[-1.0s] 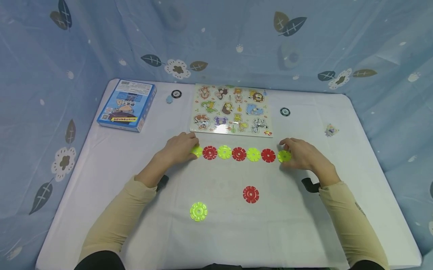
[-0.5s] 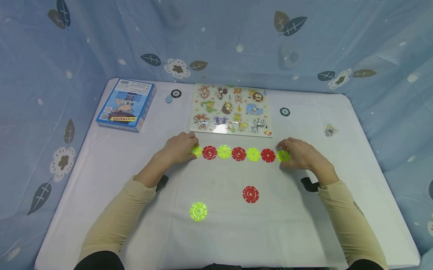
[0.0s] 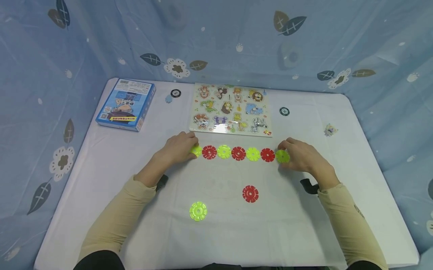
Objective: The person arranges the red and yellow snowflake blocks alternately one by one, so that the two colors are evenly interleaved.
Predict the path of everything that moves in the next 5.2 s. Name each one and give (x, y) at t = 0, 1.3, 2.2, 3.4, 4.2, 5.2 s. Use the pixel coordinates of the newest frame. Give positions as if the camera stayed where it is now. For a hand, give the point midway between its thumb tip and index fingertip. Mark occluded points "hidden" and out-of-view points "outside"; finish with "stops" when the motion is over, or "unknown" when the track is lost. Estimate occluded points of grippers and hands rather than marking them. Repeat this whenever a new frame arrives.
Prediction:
red snowflake block: (250, 194) (249, 195) (246, 198) (297, 161) stops
right hand: (282, 159) (249, 200) (246, 202) (299, 164) (298, 160) (290, 162)

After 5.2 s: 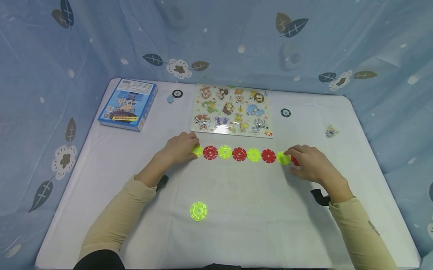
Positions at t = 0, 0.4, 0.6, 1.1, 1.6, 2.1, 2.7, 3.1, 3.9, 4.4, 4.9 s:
yellow snowflake block: (199, 211) (199, 211) (199, 211) (199, 211) (199, 211) (199, 214) (200, 214) (208, 207) (275, 174) (314, 164) (313, 161)
right hand: (291, 163) (266, 176) (254, 182) (222, 197) (201, 215) (199, 218) (199, 218) (208, 212) (273, 178) (312, 166) (311, 163)

